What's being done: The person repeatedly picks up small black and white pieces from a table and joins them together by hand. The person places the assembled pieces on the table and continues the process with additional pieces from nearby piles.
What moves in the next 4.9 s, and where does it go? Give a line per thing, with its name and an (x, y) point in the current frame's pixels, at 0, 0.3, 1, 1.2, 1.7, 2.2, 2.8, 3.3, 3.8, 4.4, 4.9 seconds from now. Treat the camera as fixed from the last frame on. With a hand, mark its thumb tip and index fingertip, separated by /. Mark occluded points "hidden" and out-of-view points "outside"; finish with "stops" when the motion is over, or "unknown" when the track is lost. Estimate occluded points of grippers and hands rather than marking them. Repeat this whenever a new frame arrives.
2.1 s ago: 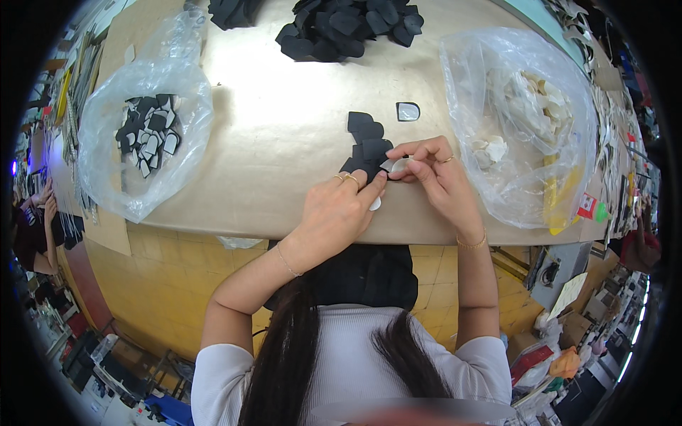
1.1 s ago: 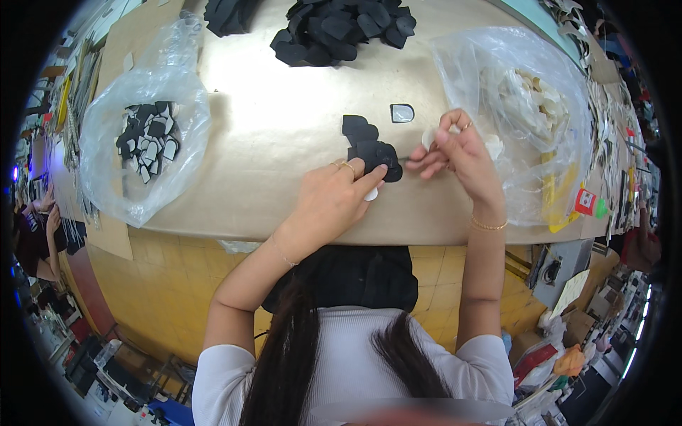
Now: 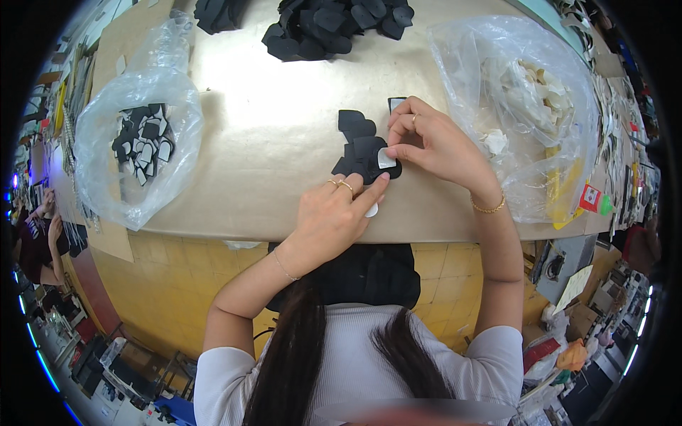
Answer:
white rounded piece: (386, 158) (385, 158) (385, 155) (385, 154) (413, 128) (415, 111) stops
white rounded piece: hidden hidden hidden hidden (346, 185) (377, 175) (374, 167) (372, 166) (377, 164) (376, 165) (419, 118)
left hand: (373, 200)/(388, 177) (373, 196)/(388, 173) (372, 193)/(386, 171) (373, 194)/(386, 171) (365, 190)/(381, 182) (371, 204)/(384, 196) (357, 202)/(364, 184) (357, 195)/(370, 172) (358, 190)/(370, 170) (334, 184)/(329, 139) (331, 180)/(314, 142)
right hand: (392, 152)/(400, 148) (391, 152)/(400, 148) (391, 132)/(403, 123) (389, 158)/(393, 136) (417, 128)/(423, 118) (381, 166)/(385, 158) (376, 157)/(386, 162) (376, 156)/(385, 161) (402, 150)/(410, 143) (379, 172)/(385, 152) (424, 125)/(432, 110)

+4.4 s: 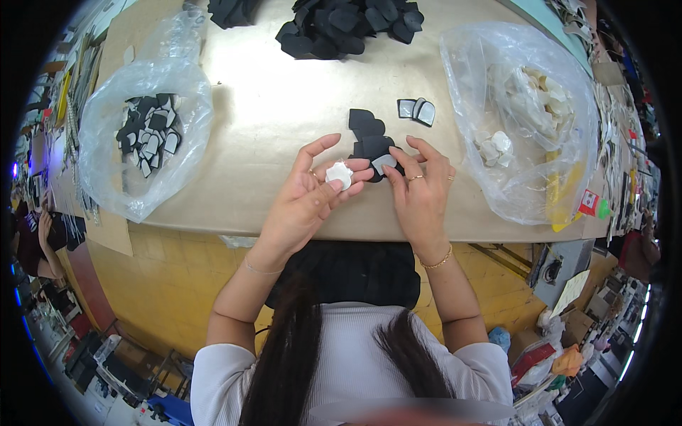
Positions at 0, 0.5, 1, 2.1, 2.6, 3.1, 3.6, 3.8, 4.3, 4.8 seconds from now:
white rounded piece: (384, 164) (428, 119) (433, 106) stops
white rounded piece: (339, 176) (339, 184) (360, 180) (364, 218) (398, 180) (381, 150) (377, 149) stops
white rounded piece: hidden hidden hidden (360, 199) (335, 184) hidden hidden hidden hidden hidden
left hand: (343, 181)/(338, 137) (340, 177)/(324, 139) (345, 182)/(339, 145) (346, 180)/(354, 195) (320, 164)/(331, 177) (354, 194)/(352, 187) (365, 205)/(361, 199) (367, 205)/(361, 199) (368, 204)/(364, 198) (370, 199)/(368, 191)
right hand: (385, 171)/(393, 152) (432, 126)/(440, 112) (366, 191)/(378, 178) (379, 218)/(378, 215) (399, 190)/(406, 185) (389, 146)/(398, 144) (383, 144)/(395, 143) (383, 143)/(396, 142) (382, 140)/(395, 143) (390, 144)/(397, 127)

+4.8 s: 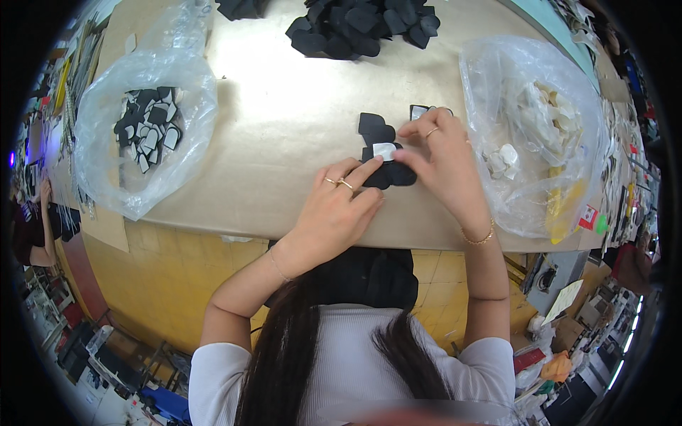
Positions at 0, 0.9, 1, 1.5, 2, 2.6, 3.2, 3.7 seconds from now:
right hand: (398, 150)/(407, 133) (393, 158)/(401, 151) (392, 159)/(402, 153) (378, 143)/(397, 136) (400, 145)/(409, 139) (392, 155)/(399, 150) (395, 184)/(401, 177) (393, 175)/(386, 159)

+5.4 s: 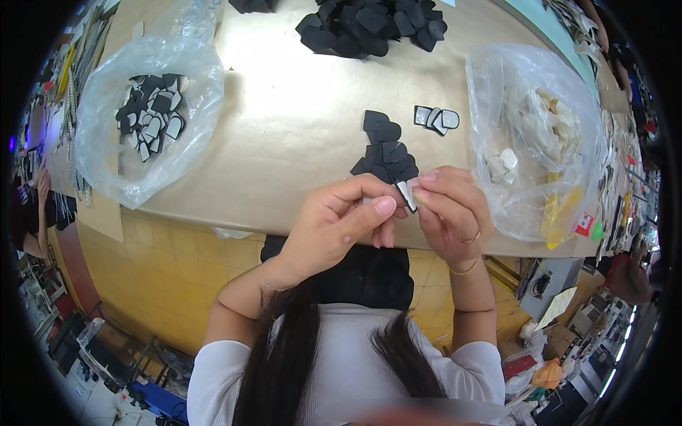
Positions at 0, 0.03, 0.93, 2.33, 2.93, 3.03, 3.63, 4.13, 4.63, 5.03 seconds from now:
white rounded piece: (407, 194) (406, 194) (403, 205) (405, 199) (430, 191) (426, 192) (382, 217) (377, 209) (376, 221) (385, 245)
black rounded piece: (403, 197) (402, 198) (397, 206) (394, 202) (371, 208) (370, 210) (363, 192) stops
left hand: (387, 202)/(398, 202) (388, 201)/(398, 204) (391, 210)/(395, 218) (387, 216)/(386, 214) (367, 219)/(355, 220) (355, 213)/(344, 212) (367, 218)/(381, 217) (363, 208)/(372, 219) (367, 205)/(370, 227) (379, 219)/(375, 248)
right hand: (408, 200)/(417, 191) (407, 202)/(418, 193) (402, 210)/(408, 202) (405, 198)/(405, 194) (444, 186)/(438, 188) (435, 193)/(436, 190) (375, 231)/(386, 227) (371, 226)/(390, 218) (450, 208)/(462, 205) (392, 249)/(397, 233)

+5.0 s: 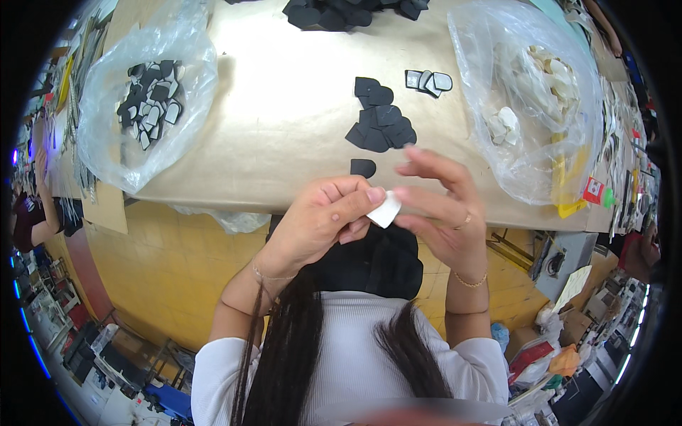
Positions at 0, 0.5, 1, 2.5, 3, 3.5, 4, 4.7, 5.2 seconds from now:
white rounded piece: (384, 210) (393, 191) (391, 194) (364, 172) (363, 169) (368, 169) (362, 171) hidden hidden
black rounded piece: (363, 167) (363, 167) (363, 167) (363, 167) (363, 167) (368, 170) (362, 173) (426, 32) (426, 32)
white rounded piece: hidden (355, 199) (343, 207) hidden hidden hidden hidden (361, 157) (363, 166)
left hand: (374, 182)/(374, 216) (379, 201)/(383, 190) (374, 200)/(375, 191) (345, 217)/(349, 208) (341, 221)/(349, 209) (349, 208)/(353, 201) (342, 183)/(347, 178) (342, 155)/(344, 132) (342, 158)/(346, 147)
right hand: (392, 216)/(394, 194) (402, 181)/(390, 176) (392, 190)/(388, 180) (365, 164)/(373, 168) (364, 164)/(372, 167) (378, 188)/(375, 160) (367, 188)/(368, 163) (385, 156)/(381, 136) (381, 183)/(382, 175)

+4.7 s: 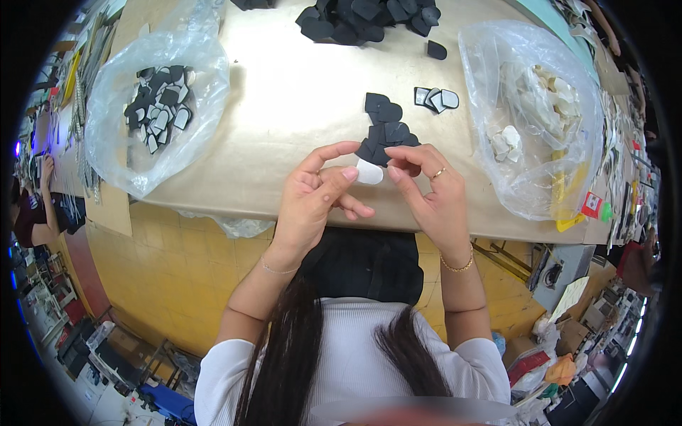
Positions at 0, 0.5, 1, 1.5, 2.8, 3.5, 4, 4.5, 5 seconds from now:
white rounded piece: (369, 173) (370, 181) (380, 190) (399, 201) (399, 155) (405, 151) (401, 153) (441, 83) (441, 83)
left hand: (351, 171)/(353, 147) (351, 173)/(355, 161) (362, 181)/(364, 172) (312, 172)/(310, 160) (384, 205)/(392, 195) (381, 199)/(395, 192) (384, 200)/(392, 197) (374, 197)/(386, 194) (371, 219)/(380, 210)
right hand: (393, 172)/(390, 153) (387, 197)/(390, 191) (387, 203)/(393, 198) (402, 211)/(411, 214) (400, 151)/(406, 147) (417, 141)/(419, 135) (409, 154)/(413, 143) (519, 144)/(520, 131) (504, 154)/(512, 156)

